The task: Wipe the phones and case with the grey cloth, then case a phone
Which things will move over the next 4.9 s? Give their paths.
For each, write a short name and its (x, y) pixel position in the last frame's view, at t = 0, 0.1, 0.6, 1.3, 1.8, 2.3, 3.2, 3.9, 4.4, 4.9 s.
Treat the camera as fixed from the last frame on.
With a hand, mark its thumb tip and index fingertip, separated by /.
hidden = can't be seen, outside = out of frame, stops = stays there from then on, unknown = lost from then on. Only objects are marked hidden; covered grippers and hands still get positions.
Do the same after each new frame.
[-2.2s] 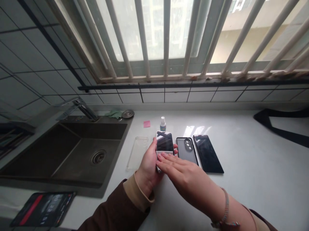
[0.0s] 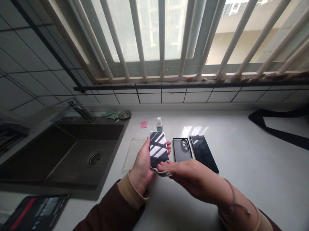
grey cloth: (163, 171) (171, 159) (175, 143) (177, 173) (192, 139) (175, 142) (170, 189) (165, 159) (182, 150) (164, 166)
smaller phone with silver edge: (159, 150) (160, 150) (167, 160) (156, 147) (169, 158) (171, 167) (158, 151) (160, 156) (160, 153) (162, 153)
left hand: (151, 138)/(165, 141) (152, 138)/(167, 140) (163, 142)/(177, 145) (149, 136)/(161, 137) (163, 141)/(180, 148) (170, 146)/(184, 153) (152, 137)/(166, 141) (157, 140)/(170, 143) (155, 137)/(171, 142) (157, 140)/(172, 144)
right hand: (172, 176)/(157, 170) (178, 161)/(166, 156) (183, 150)/(172, 141) (178, 164)/(169, 168) (192, 135)/(187, 139) (181, 150)/(172, 138) (171, 183)/(158, 180) (173, 165)/(160, 158) (187, 146)/(175, 147) (172, 170)/(156, 165)

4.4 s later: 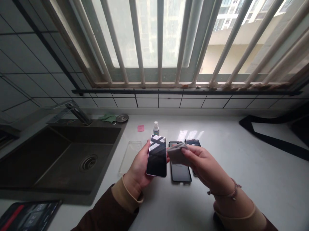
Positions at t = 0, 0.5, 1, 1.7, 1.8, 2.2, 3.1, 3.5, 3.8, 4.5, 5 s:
grey cloth: (177, 153) (160, 168) (177, 171) (165, 166) (165, 166) (163, 166) (163, 166) (162, 166) (170, 161) (182, 154) (183, 148)
black-rimmed phone case: (180, 163) (180, 163) (180, 163) (180, 163) (180, 163) (180, 163) (180, 163) (180, 163) (180, 163) (179, 163) (174, 150)
left hand: (152, 140)/(168, 145) (154, 143)/(168, 147) (145, 138)/(159, 137) (153, 142)/(154, 142) (154, 142)/(153, 142) (161, 151)/(157, 149) (159, 156)/(156, 154) (159, 162)/(155, 156) (161, 157)/(153, 154) (166, 155)/(163, 158) (170, 154)/(167, 143)
right hand: (182, 149)/(171, 150) (167, 173)/(153, 168) (180, 165)/(172, 175) (166, 160)/(160, 156) (166, 160)/(160, 157) (164, 163)/(158, 163) (164, 162)/(158, 158) (164, 164)/(158, 159) (172, 157)/(170, 163) (186, 154)/(184, 159) (186, 146)/(180, 145)

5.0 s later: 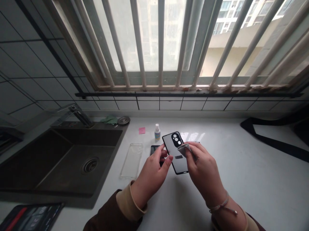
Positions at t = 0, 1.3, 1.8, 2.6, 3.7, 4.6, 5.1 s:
grey cloth: (184, 150) (174, 151) (170, 158) (189, 145) (170, 157) (170, 162) (164, 161)
black-rimmed phone case: (176, 153) (173, 177) (170, 174) (169, 173) (169, 173) (160, 159) (165, 166)
left hand: (172, 156)/(169, 146) (170, 153)/(184, 157) (167, 154)/(176, 152) (163, 149)/(178, 164) (167, 151)/(176, 151) (150, 141)/(168, 150) (159, 145)/(174, 151)
right hand: (188, 149)/(181, 148) (180, 157)/(171, 146) (175, 161)/(164, 150) (189, 143)/(185, 143) (176, 157)/(167, 154) (176, 158)/(169, 159) (172, 166)/(159, 162)

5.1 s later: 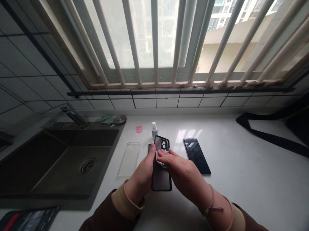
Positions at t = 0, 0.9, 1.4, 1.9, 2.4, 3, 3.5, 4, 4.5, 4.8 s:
grey cloth: (161, 160) (163, 159) (157, 183) (174, 155) (164, 157) (171, 158) (165, 154) (160, 170) (164, 161) (174, 155)
black-rimmed phone case: (162, 164) (163, 166) (157, 160) (156, 160) (160, 165) (156, 158) (161, 163) (151, 154) (158, 157) (165, 164)
left hand: (156, 144)/(172, 149) (157, 145)/(174, 150) (150, 142)/(164, 151) (149, 141)/(166, 149) (157, 144)/(173, 150) (149, 141)/(162, 147) (157, 143)/(166, 146) (141, 139)/(158, 146) (148, 141)/(164, 148) (159, 145)/(164, 143)
right hand: (169, 164)/(156, 161) (171, 162)/(159, 159) (164, 183)/(154, 185) (178, 150)/(171, 152) (173, 161)/(160, 157) (174, 152)/(169, 155) (174, 158)/(162, 154) (167, 171)/(160, 174) (170, 158)/(164, 162) (174, 149)/(171, 154)

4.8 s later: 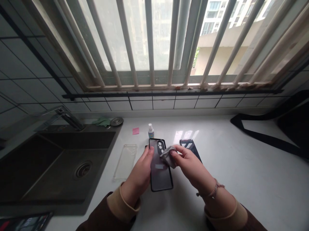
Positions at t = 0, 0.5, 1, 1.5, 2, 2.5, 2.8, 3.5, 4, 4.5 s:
grey cloth: (169, 157) (175, 153) (172, 153) (183, 152) (184, 152) (183, 152) (183, 152) (178, 153) (179, 148) (167, 145)
black-rimmed phone case: (160, 165) (173, 161) (171, 162) (169, 161) stops
larger black phone: (192, 154) (192, 154) (192, 154) (192, 154) (192, 157) (191, 161) (191, 162) (179, 164) (170, 165) (168, 168)
left hand: (155, 147)/(159, 145) (166, 160)/(161, 145) (174, 186)/(171, 181) (188, 203)/(184, 178) (191, 212)/(187, 179) (195, 214)/(194, 175) (194, 215)/(194, 174) (167, 156)/(171, 148) (161, 151)/(180, 155) (162, 153)/(179, 162)
right hand: (169, 150)/(166, 155) (179, 149)/(175, 151) (176, 151)/(173, 153) (187, 147)/(187, 150) (187, 149)/(186, 149) (187, 149)/(185, 150) (186, 150)/(185, 153) (177, 144)/(174, 146) (179, 142)/(176, 143) (174, 152)/(165, 144)

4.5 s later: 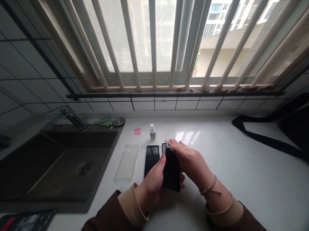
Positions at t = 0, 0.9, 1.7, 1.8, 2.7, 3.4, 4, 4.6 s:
grey cloth: (169, 146) (191, 141) (157, 164) (156, 169) (167, 152) (186, 142) (163, 162) (190, 140)
larger black phone: (172, 167) (166, 160) (160, 155) (158, 155) (164, 159) (164, 158) (160, 155) (164, 161)
left hand: (164, 153)/(181, 163) (156, 147)/(174, 152) (152, 144)/(167, 145) (151, 144)/(169, 149) (159, 149)/(172, 150) (160, 149)/(173, 154) (156, 149)/(162, 148) (160, 150)/(169, 153)
right hand: (176, 152)/(167, 145) (196, 136)/(190, 134) (166, 170)/(154, 171) (164, 174)/(153, 177) (173, 160)/(160, 154) (190, 138)/(183, 135) (172, 165)/(162, 164) (194, 137)/(188, 134)

